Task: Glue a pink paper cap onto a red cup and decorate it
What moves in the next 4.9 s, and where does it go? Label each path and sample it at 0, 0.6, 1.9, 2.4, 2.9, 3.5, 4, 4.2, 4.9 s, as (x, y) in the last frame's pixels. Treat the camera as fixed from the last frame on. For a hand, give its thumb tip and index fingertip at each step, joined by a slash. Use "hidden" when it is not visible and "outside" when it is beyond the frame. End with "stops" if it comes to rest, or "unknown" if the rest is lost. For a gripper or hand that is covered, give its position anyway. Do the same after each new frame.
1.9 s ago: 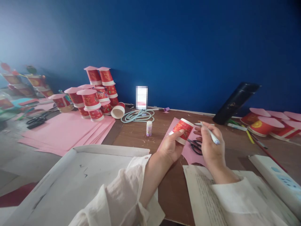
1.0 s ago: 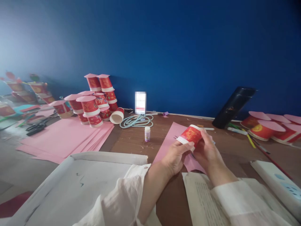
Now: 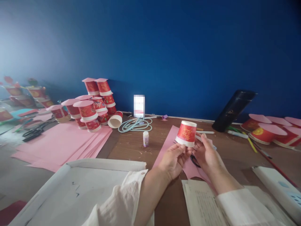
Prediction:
red paper cup: (187, 134) (186, 132) (175, 130) (177, 131) (179, 132) (181, 133) stops
white marker pen with blue end: (212, 145) (206, 146) (210, 142) (207, 142) (198, 151) (197, 149) (199, 148) (201, 147) (203, 149)
left hand: (186, 144)/(187, 144) (178, 140)/(180, 142) (171, 139)/(172, 139) (173, 139)/(175, 140) (179, 139)/(181, 141) (181, 140)/(182, 145) (181, 140)/(183, 143) (181, 140)/(182, 142) (180, 139)/(181, 141)
right hand: (202, 134)/(195, 132) (192, 140)/(194, 136) (206, 134)/(199, 134) (202, 136)/(195, 135) (186, 146)/(185, 142) (187, 145)/(186, 141) (187, 145)/(187, 142) (188, 143)/(189, 142) (190, 145)/(189, 141)

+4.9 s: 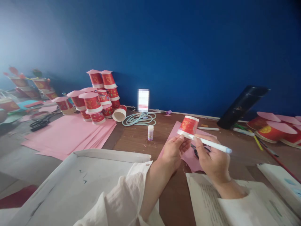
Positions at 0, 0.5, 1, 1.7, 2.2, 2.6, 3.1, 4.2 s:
white marker pen with blue end: (210, 144) (207, 143) (217, 144) (215, 143) (219, 145) (215, 141) (214, 141) (216, 146)
left hand: (186, 133)/(187, 135) (185, 134)/(186, 136) (181, 135)/(184, 136) (182, 135)/(185, 136) (181, 135)/(184, 137) stops
right hand: (197, 139)/(195, 136) (195, 139)/(194, 136) (200, 139)/(199, 135) (198, 138)/(197, 136) (201, 140)/(199, 136) (200, 139)/(199, 137) (198, 139)/(197, 137) (195, 137)/(199, 141)

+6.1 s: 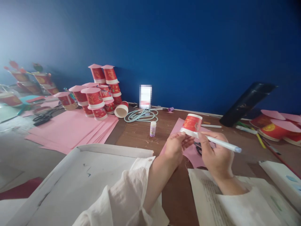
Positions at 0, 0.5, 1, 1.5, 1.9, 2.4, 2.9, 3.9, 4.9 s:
white marker pen with blue end: (219, 143) (218, 141) (213, 141) (214, 140) (213, 139) (210, 140) (210, 139) (206, 142) (210, 145)
left hand: (185, 132)/(188, 133) (183, 132)/(187, 133) (183, 132)/(185, 133) (182, 132)/(184, 133) (182, 132)/(184, 132) (186, 131)/(186, 133) (187, 131)/(185, 134) (189, 129)/(191, 131) (192, 129)/(191, 132)
right hand: (201, 135)/(202, 135) (201, 135)/(201, 135) (197, 136)/(198, 135) (201, 135)/(200, 134) (200, 135)/(198, 134) (198, 135)/(196, 135) (196, 137)/(194, 135) (199, 139)/(198, 134) (200, 139)/(201, 126)

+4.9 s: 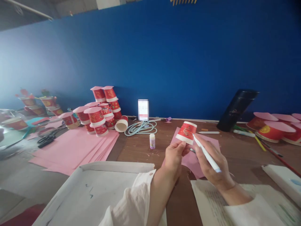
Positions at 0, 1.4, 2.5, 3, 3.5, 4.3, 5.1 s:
red paper cup: (187, 132) (188, 135) (190, 136) (191, 137) (190, 136) (189, 136) (186, 131)
white marker pen with blue end: (206, 154) (208, 148) (218, 148) (211, 147) (209, 148) (211, 146) (219, 151)
right hand: (197, 149)/(196, 135) (195, 146)/(192, 141) (202, 144)/(198, 141) (196, 145)/(193, 143) (194, 146)/(191, 142) (196, 144)/(193, 143) (207, 140)/(206, 138)

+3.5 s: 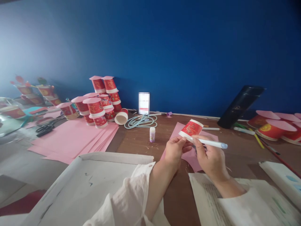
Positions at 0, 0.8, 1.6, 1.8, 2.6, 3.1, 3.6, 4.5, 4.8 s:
red paper cup: (191, 131) (190, 131) (187, 126) (190, 127) (192, 125) (186, 126) (185, 127) stops
white marker pen with blue end: (209, 143) (211, 141) (219, 146) (217, 146) (216, 145) (206, 143) (206, 144) (206, 143) (216, 143)
left hand: (190, 135)/(190, 138) (188, 136)/(186, 140) (183, 134)/(183, 135) (183, 134)/(184, 136) (191, 135)/(192, 136) (188, 135)/(188, 136) (188, 135)/(187, 137) (190, 136)/(189, 139) (187, 135)/(186, 136)
right hand: (194, 140)/(192, 137) (197, 139)/(194, 138) (208, 135)/(207, 133) (202, 133)/(202, 137) (199, 135)/(202, 134) (195, 141)/(192, 135) (194, 140)/(191, 136) (196, 140)/(192, 137) (201, 139)/(199, 134)

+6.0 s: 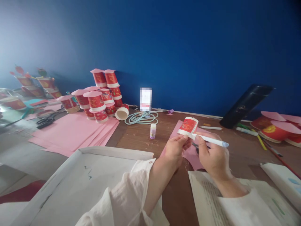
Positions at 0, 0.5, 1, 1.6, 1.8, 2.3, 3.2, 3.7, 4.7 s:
red paper cup: (188, 127) (190, 128) (188, 129) (191, 126) (190, 127) (189, 127) (179, 124) (183, 125) (185, 124)
white marker pen with blue end: (210, 140) (208, 139) (204, 140) (212, 142) (210, 141) (209, 141) (214, 138) (213, 137) (211, 139)
left hand: (190, 133)/(188, 136) (193, 136)/(192, 139) (190, 136)/(191, 138) (186, 134)/(188, 134) (186, 134)/(188, 134) (186, 135)/(188, 135) (176, 133)/(176, 132) (179, 133)/(179, 133) (180, 133)/(180, 133)
right hand: (197, 137)/(195, 134) (195, 137)/(193, 133) (194, 138)/(192, 135) (199, 137)/(196, 133) (199, 138)/(196, 135) (197, 138)/(194, 135) (209, 130)/(203, 133) (213, 128)/(203, 134) (202, 137)/(200, 137)

